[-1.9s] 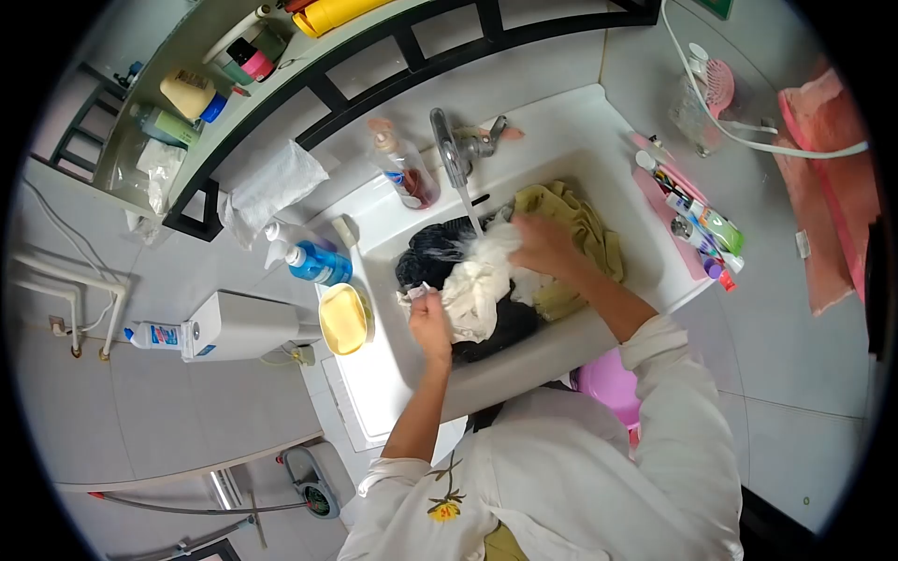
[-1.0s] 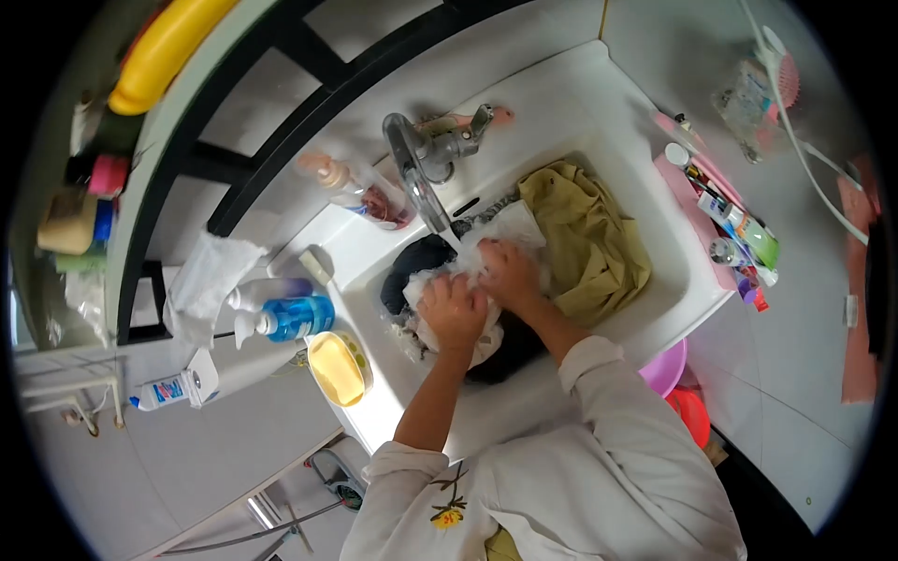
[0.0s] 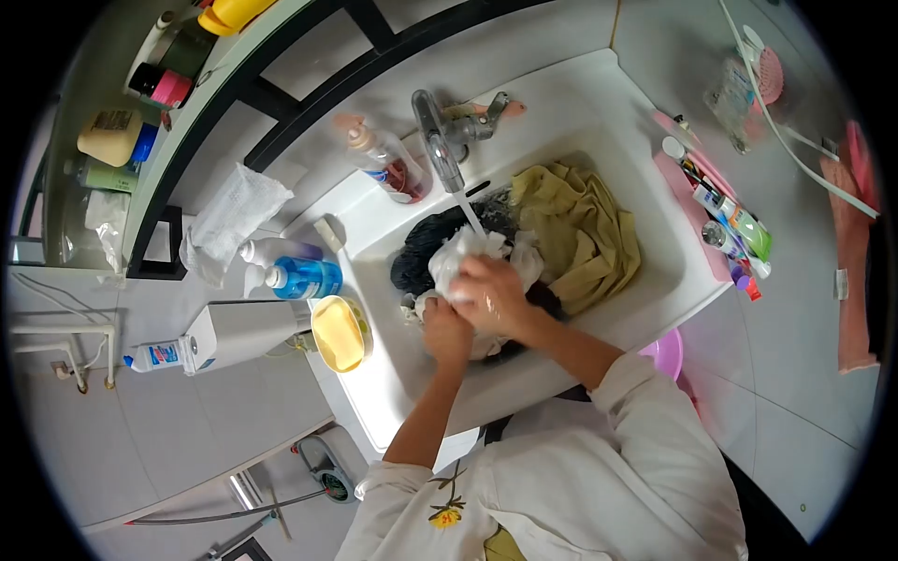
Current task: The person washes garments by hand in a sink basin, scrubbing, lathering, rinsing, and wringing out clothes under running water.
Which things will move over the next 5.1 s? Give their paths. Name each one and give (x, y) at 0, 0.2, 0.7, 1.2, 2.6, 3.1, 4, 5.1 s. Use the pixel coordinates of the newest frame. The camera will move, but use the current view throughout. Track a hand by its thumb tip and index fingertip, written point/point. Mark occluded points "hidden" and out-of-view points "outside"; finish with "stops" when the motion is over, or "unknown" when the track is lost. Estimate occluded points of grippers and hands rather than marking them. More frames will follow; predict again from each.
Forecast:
white garment: (470, 262) (464, 275) (479, 295) (488, 290) (482, 284) (493, 292) (475, 268) (492, 279)
left hand: (459, 302)/(448, 296) (472, 311)/(458, 304) (456, 279)/(451, 284) (496, 298)/(486, 278) (490, 301)/(478, 291) (479, 267)/(472, 267) (479, 273)/(460, 258) (473, 238)/(460, 225)
right hand: (456, 300)/(460, 289) (457, 308)/(466, 302) (456, 242)/(468, 245) (525, 286)/(526, 265) (490, 302)/(500, 285) (479, 248)/(489, 248) (484, 281)/(485, 248) (527, 247)/(531, 245)

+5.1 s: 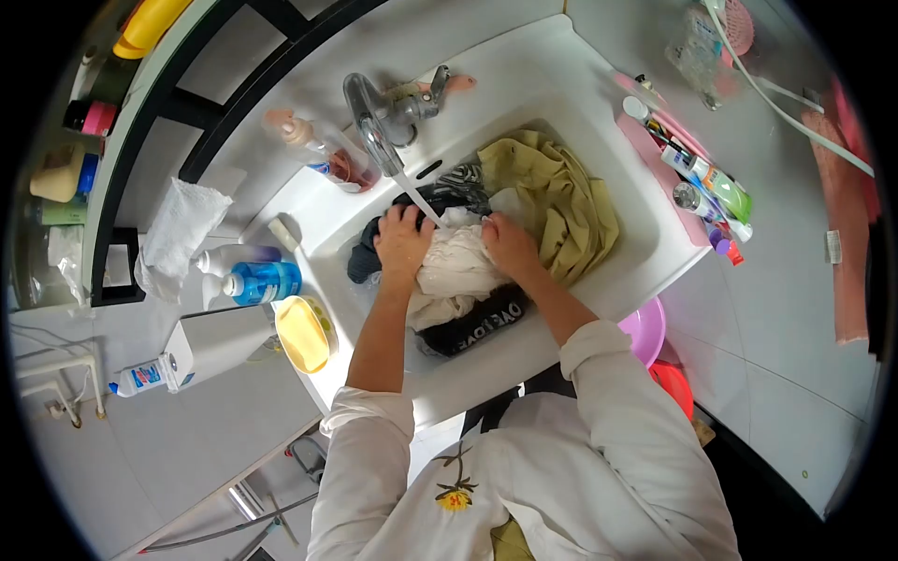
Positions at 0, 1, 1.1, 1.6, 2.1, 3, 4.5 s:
white garment: (453, 262) (454, 263) (448, 262) (487, 255) (433, 234) (442, 250) (439, 265)
dark navy garment: (373, 250) (373, 250) (365, 235) (388, 287) (380, 289) stops
left hand: (428, 221)/(415, 209) (422, 228)/(416, 237) (408, 226)/(410, 239) (396, 284)/(405, 296) (360, 258)/(362, 248) (421, 225)/(417, 227) (404, 258)/(401, 249)
right hand: (487, 226)/(491, 223) (435, 219)/(445, 218) (437, 214)/(444, 214) (532, 184)/(523, 191) (408, 265)/(408, 245) (449, 215)/(450, 210) (457, 232)/(464, 230)

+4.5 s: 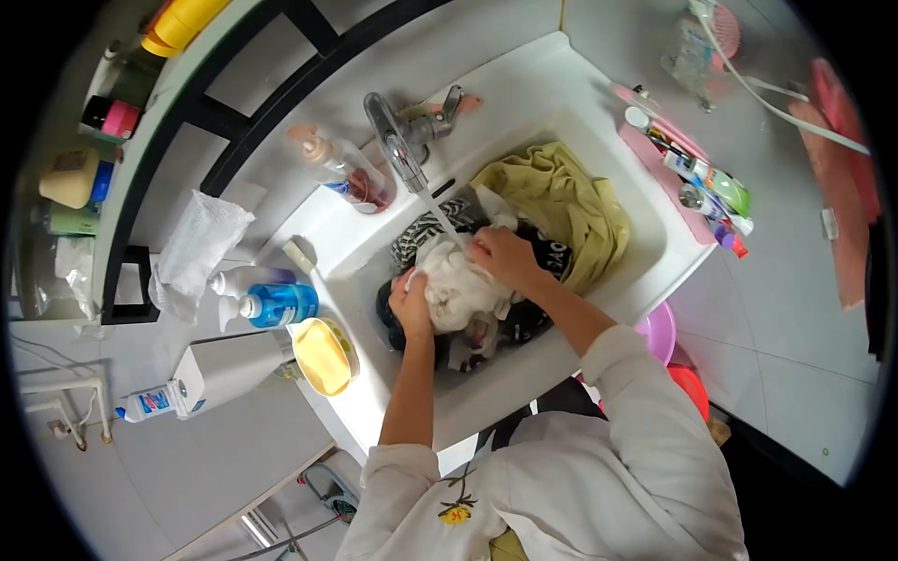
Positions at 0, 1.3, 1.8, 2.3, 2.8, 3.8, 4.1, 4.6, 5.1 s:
white garment: (457, 282) (472, 246) (485, 271) (447, 292) (450, 273) (460, 284) (454, 283) (462, 263) (463, 265)
left hand: (421, 276)/(418, 268) (461, 255)/(448, 243) (456, 232)/(446, 229) (395, 278)/(389, 257) (421, 265)/(389, 247) (415, 278)/(404, 271) (399, 274)/(410, 262) (457, 274)/(431, 252) (445, 248)/(438, 251)
right hand: (474, 248)/(480, 246) (477, 263)/(477, 238) (469, 227)/(474, 222) (436, 264)/(422, 253) (462, 271)/(463, 240) (475, 263)/(483, 256) (458, 222)/(474, 209) (467, 264)/(471, 226) (455, 237)/(455, 226)

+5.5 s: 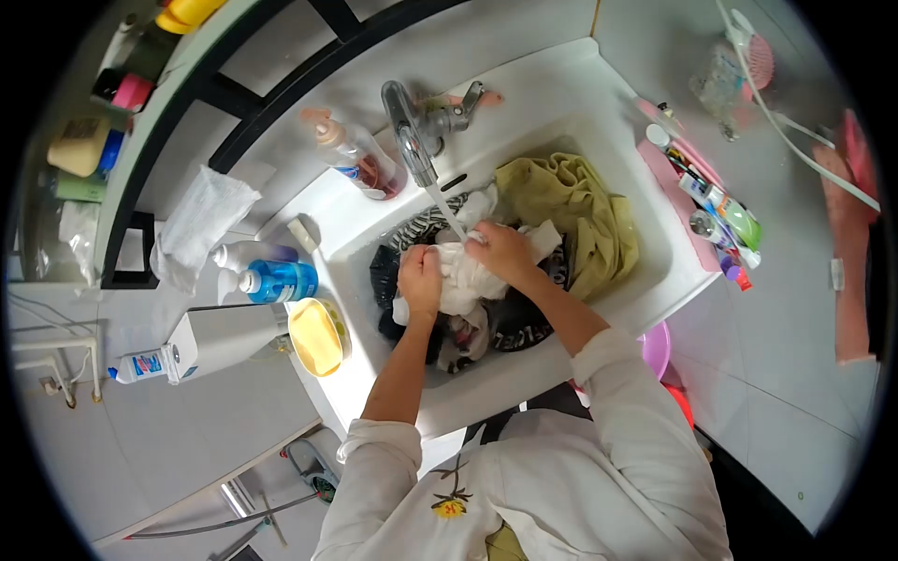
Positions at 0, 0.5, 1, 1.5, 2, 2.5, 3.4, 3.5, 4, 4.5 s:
white garment: (463, 275) (443, 266) (455, 249) (448, 278) (446, 284) (433, 282) (450, 266) (445, 274) (477, 290) (451, 289)
left hand: (428, 249)/(432, 253) (376, 274)/(377, 255) (439, 259)/(433, 245) (418, 245)/(419, 236) (453, 313)/(417, 280) (389, 288)/(358, 248) (467, 322)/(466, 295) (477, 332)/(479, 309) (463, 276)/(459, 251) (508, 295)/(495, 293)
right hand: (467, 243)/(478, 237) (386, 313)/(382, 282) (456, 257)/(450, 236) (459, 254)/(457, 232) (473, 280)/(478, 267) (599, 144)/(595, 139) (457, 219)/(470, 208) (461, 249)/(473, 231) (503, 269)/(489, 225) (512, 272)/(498, 281)

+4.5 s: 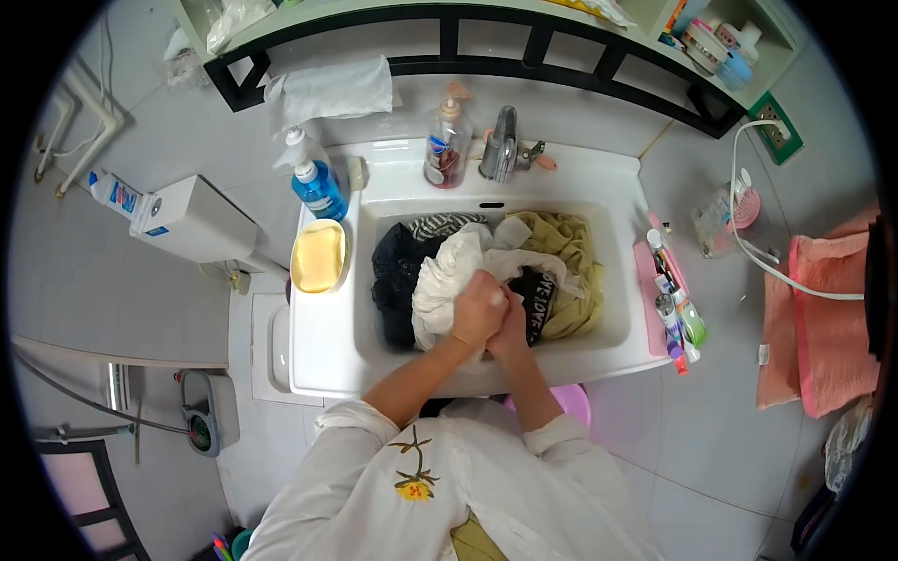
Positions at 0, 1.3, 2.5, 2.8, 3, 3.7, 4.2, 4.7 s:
white garment: (460, 273) (472, 282) (499, 278) (493, 277) (488, 285) (510, 279) (487, 292) (497, 282)
left hand: (504, 296)/(498, 288) (510, 339)/(513, 327) (407, 296)/(404, 285) (486, 309)/(486, 283) (473, 327)/(476, 304) (494, 243)/(492, 238) (516, 290)/(511, 281) (481, 233)/(471, 223)
right hand: (509, 286)/(496, 288) (488, 274)/(510, 260) (566, 315)/(573, 313) (530, 243)/(555, 223) (536, 255)/(561, 235) (575, 247)/(573, 243) (507, 283)/(500, 278) (523, 265)/(533, 259)

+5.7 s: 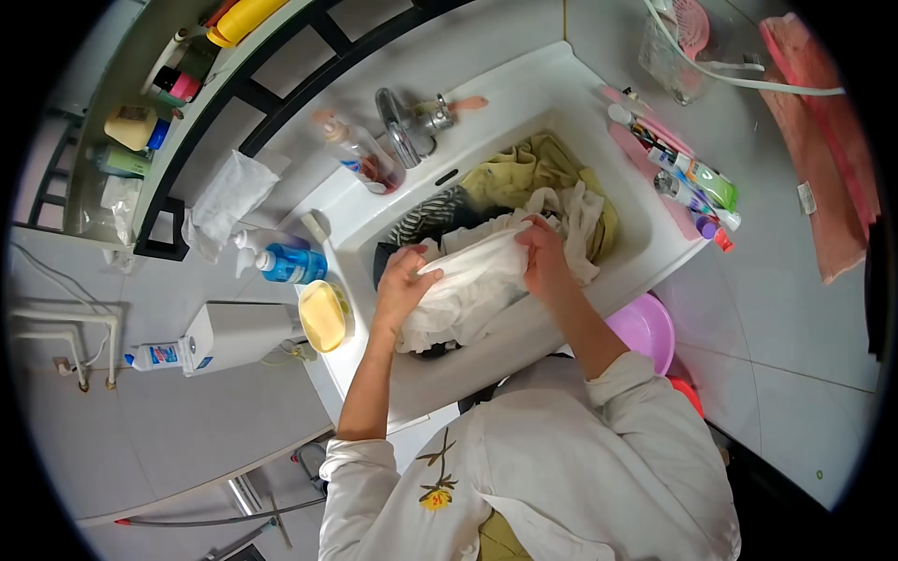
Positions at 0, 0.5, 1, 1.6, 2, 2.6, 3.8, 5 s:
white garment: (473, 279) (468, 275) (473, 282) (402, 190) (256, 113) (469, 256) (338, 217) (475, 249)
left hand: (436, 275)/(420, 274) (493, 251)/(485, 258) (447, 252)/(434, 249) (322, 87)/(308, 62) unknown
right hand: (516, 235)/(522, 222) (482, 250)/(487, 239) (484, 224)/(492, 235) (490, 300)/(504, 200) (357, 225)/(374, 147) (524, 258)/(533, 236) (333, 206)/(306, 166) (482, 216)/(486, 193)

